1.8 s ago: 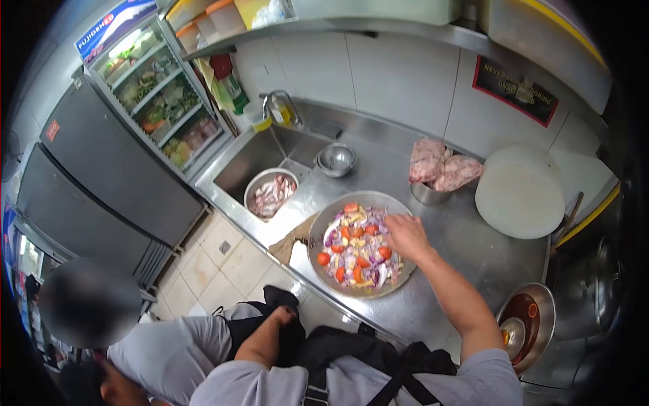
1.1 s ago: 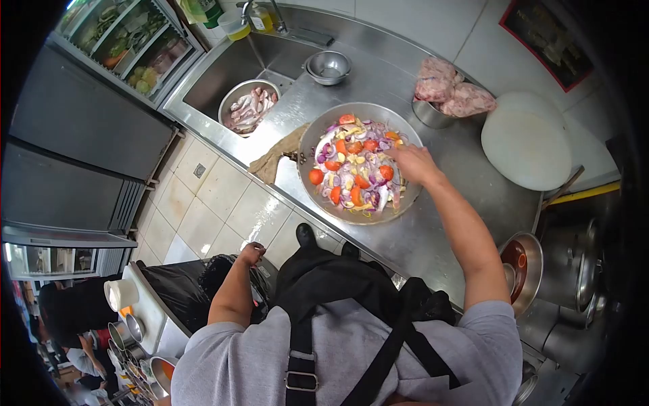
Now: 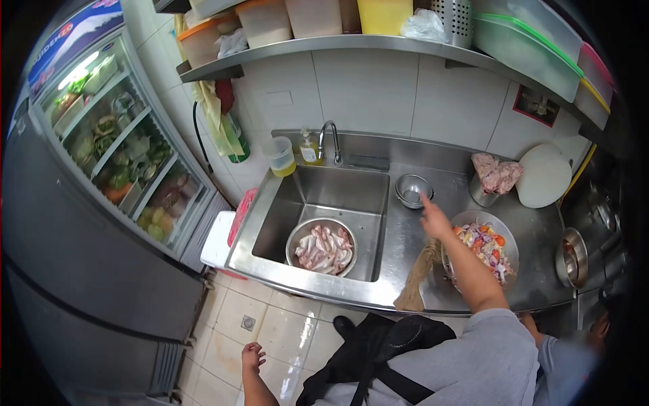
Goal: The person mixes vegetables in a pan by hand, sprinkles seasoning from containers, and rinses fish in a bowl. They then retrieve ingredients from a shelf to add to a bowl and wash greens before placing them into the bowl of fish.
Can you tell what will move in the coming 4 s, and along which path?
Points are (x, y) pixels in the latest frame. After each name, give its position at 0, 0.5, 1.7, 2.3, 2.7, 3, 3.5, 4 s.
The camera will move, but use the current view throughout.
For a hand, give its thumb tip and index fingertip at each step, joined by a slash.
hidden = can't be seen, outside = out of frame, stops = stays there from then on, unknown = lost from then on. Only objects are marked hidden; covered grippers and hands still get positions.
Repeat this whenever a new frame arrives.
left hand: (260, 345)/(258, 343) (224, 344)/(223, 344) (177, 253)/(177, 250) (259, 179)/(265, 173) (292, 202)/(299, 199) (349, 244)/(359, 240) (379, 278)/(383, 278) (386, 297)/(393, 294)
right hand: (423, 218)/(423, 189) (329, 167)/(340, 152) (341, 218)/(345, 216) (375, 332)/(378, 325) outside outside outside outside

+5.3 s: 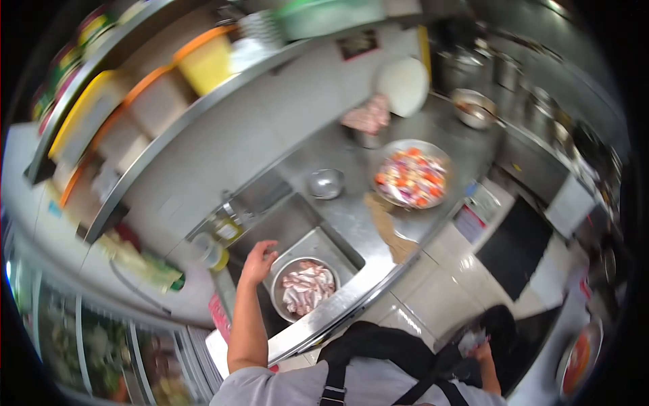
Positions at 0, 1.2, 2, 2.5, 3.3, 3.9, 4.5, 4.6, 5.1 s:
long clear box with yellow lid: (86, 120) (86, 120) (95, 122) (85, 115) (88, 117) (86, 119) (82, 127) (82, 127) (84, 133)
orange-lidded tub of white powder: (124, 140) (124, 140) (124, 140) (99, 169) (97, 172) (97, 172) (98, 171) (99, 170) (107, 157)
orange-lidded tub of pinkish seasoning: (160, 101) (160, 101) (160, 101) (160, 101) (159, 98) (120, 134) (110, 146) stops
left hand: (273, 253)/(271, 242) (69, 183)/(57, 175) (78, 144)/(67, 120) (80, 134)/(71, 114) (81, 146)/(74, 126) (83, 139)/(78, 118) (87, 168)/(71, 170) (92, 164)/(73, 174) (129, 140)/(100, 140)
right hand: (476, 338)/(470, 341) (225, 177)/(217, 167) (149, 124)/(145, 117) (116, 190)/(109, 164) (172, 95)/(172, 72) (138, 167)/(125, 151) (209, 67)/(206, 54) (201, 73)/(195, 60) (85, 149)/(67, 148)

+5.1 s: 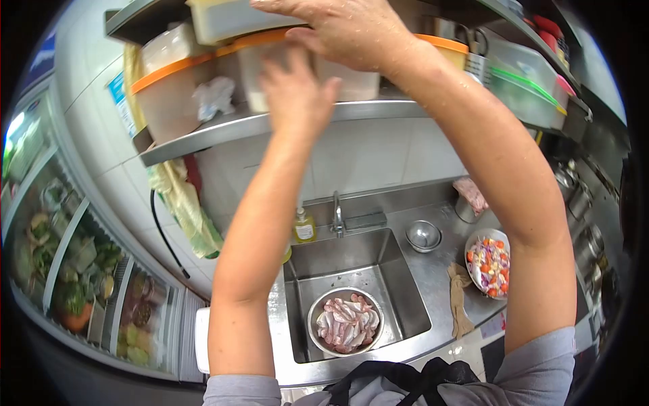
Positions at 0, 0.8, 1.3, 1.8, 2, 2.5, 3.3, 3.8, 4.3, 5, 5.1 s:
long clear box with yellow lid: (253, 16) (276, 16) (334, 9) (345, 13) (344, 11) (339, 6) (336, 13) hidden hidden (377, 3) (376, 6)
orange-lidded tub of white powder: (272, 71) (290, 65) (301, 68) stops
nearly empty tub with yellow-orange lid: hidden (227, 78) (251, 70) (221, 45) (174, 52) (155, 61) (241, 45) (242, 62) stops
crumpled clear plastic bag: (214, 97) (214, 97) (214, 97) (214, 97) (214, 97) (214, 97) (214, 97) (220, 95) (228, 95) (241, 95) (243, 95)
left hand: (329, 78)/(287, 41) (320, 95)/(289, 59) (248, 58)/(233, 37) (201, 51)/(172, 50) (139, 78)/(127, 84) (110, 99)/(115, 102) (228, 24)/(219, 8) (265, 95)/(254, 94) (267, 87)/(273, 80) (389, 56)/(408, 36) (419, 79)/(433, 68)
right hand: (296, 27)/outside (315, 24)/outside (372, 21)/outside (380, 25)/outside (380, 24)/outside (380, 24)/outside (378, 21)/outside (370, 21)/outside (368, 22)/outside (463, 13)/outside (471, 32)/(480, 6)

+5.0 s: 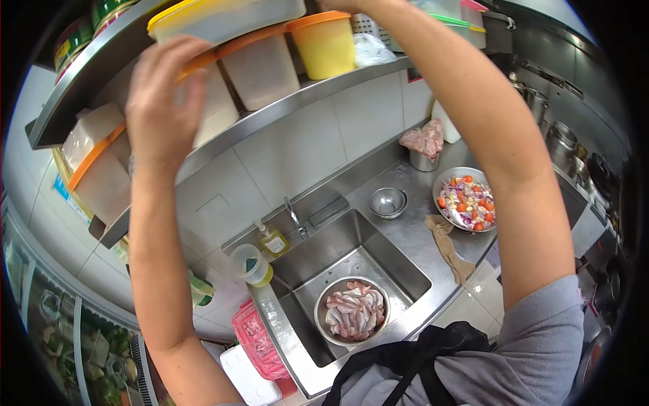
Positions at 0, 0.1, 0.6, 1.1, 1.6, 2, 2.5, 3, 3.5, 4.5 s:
long clear box with yellow lid: (231, 15) (231, 19) (231, 19) (231, 19) (231, 13) (213, 19) (185, 38) stops
orange-lidded tub of pinkish seasoning: (260, 69) (260, 69) (260, 69) (243, 72) (228, 82) stops
orange-lidded tub of yellow powder: (323, 46) (323, 46) (325, 43) (317, 46) (295, 50) (289, 53) stops
small white plastic bag: (372, 51) (372, 51) (372, 51) (372, 51) (372, 51) (370, 46) (376, 45) (357, 47) (375, 50) (349, 54)
perforated steel utensil holder with scissors: (369, 26) (369, 26) (369, 26) (369, 26) (369, 26) (369, 26) (369, 26) (369, 26) (374, 35) (433, 61)
left hand: (231, 70)/(238, 42) (278, 71)/(288, 53) (320, 44)/(304, 44) (280, 48)/(260, 39) (270, 16)/(256, 5) (230, 34)/(218, 15) (161, 73)/(147, 43) (217, 83)/(219, 42) (374, 51)/(369, 39) outside
right hand: outside outside (344, 28)/(355, 10) (352, 37)/(352, 19) (328, 71)/(319, 42) (366, 56)/(369, 60) (381, 54)/(380, 54) (366, 54)/(364, 53) (381, 20)/(392, 5) (466, 50)/(461, 41)

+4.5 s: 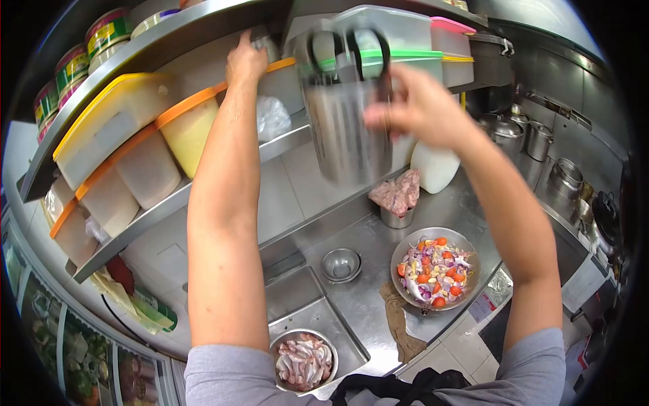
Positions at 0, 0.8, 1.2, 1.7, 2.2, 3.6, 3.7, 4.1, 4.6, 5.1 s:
perforated steel utensil holder with scissors: (348, 127) (374, 317) stops
translucent tub with orange lid: (282, 85) (282, 85) (286, 90) (283, 82) (309, 106) hidden hidden hidden hidden hidden
left hand: (265, 43)/(250, 27) (223, 46)/(215, 41) (282, 71)/(265, 59) (277, 59)/(260, 55) (257, 96)/(228, 69) unknown
right hand: (364, 118)/(375, 96) (386, 329)/(393, 315) (390, 324)/(394, 315) (408, 329)/(404, 305) (434, 370)/(440, 353) unknown

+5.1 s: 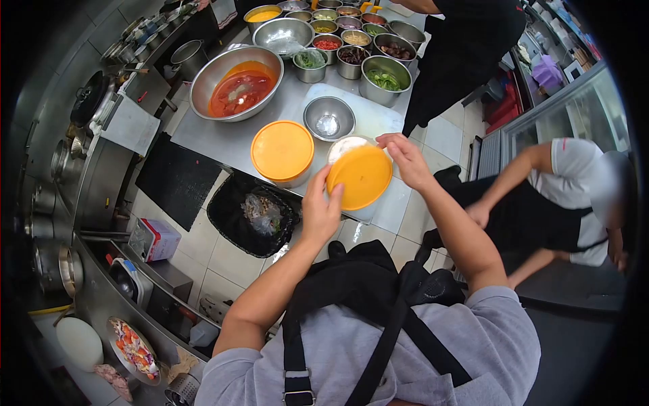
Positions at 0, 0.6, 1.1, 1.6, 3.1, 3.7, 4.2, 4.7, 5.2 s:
round orange lid: (360, 178) (244, 284) (196, 351) (201, 400) outside outside (145, 386) (263, 238) (365, 167)
left hand: (336, 183)/(326, 164) (234, 286)/(226, 278) (195, 354)/(188, 349) (209, 404)/(206, 402) outside outside (144, 395)/(135, 390) (245, 200)/(258, 185) (368, 139)/(376, 135)
right hand: (388, 140)/(384, 139) (355, 173)/(351, 169) (248, 161)/(256, 159) (120, 367)/(118, 363) outside (242, 404)/outside (191, 312)/(188, 316) (352, 249)/(342, 239) (355, 208)/(381, 175)

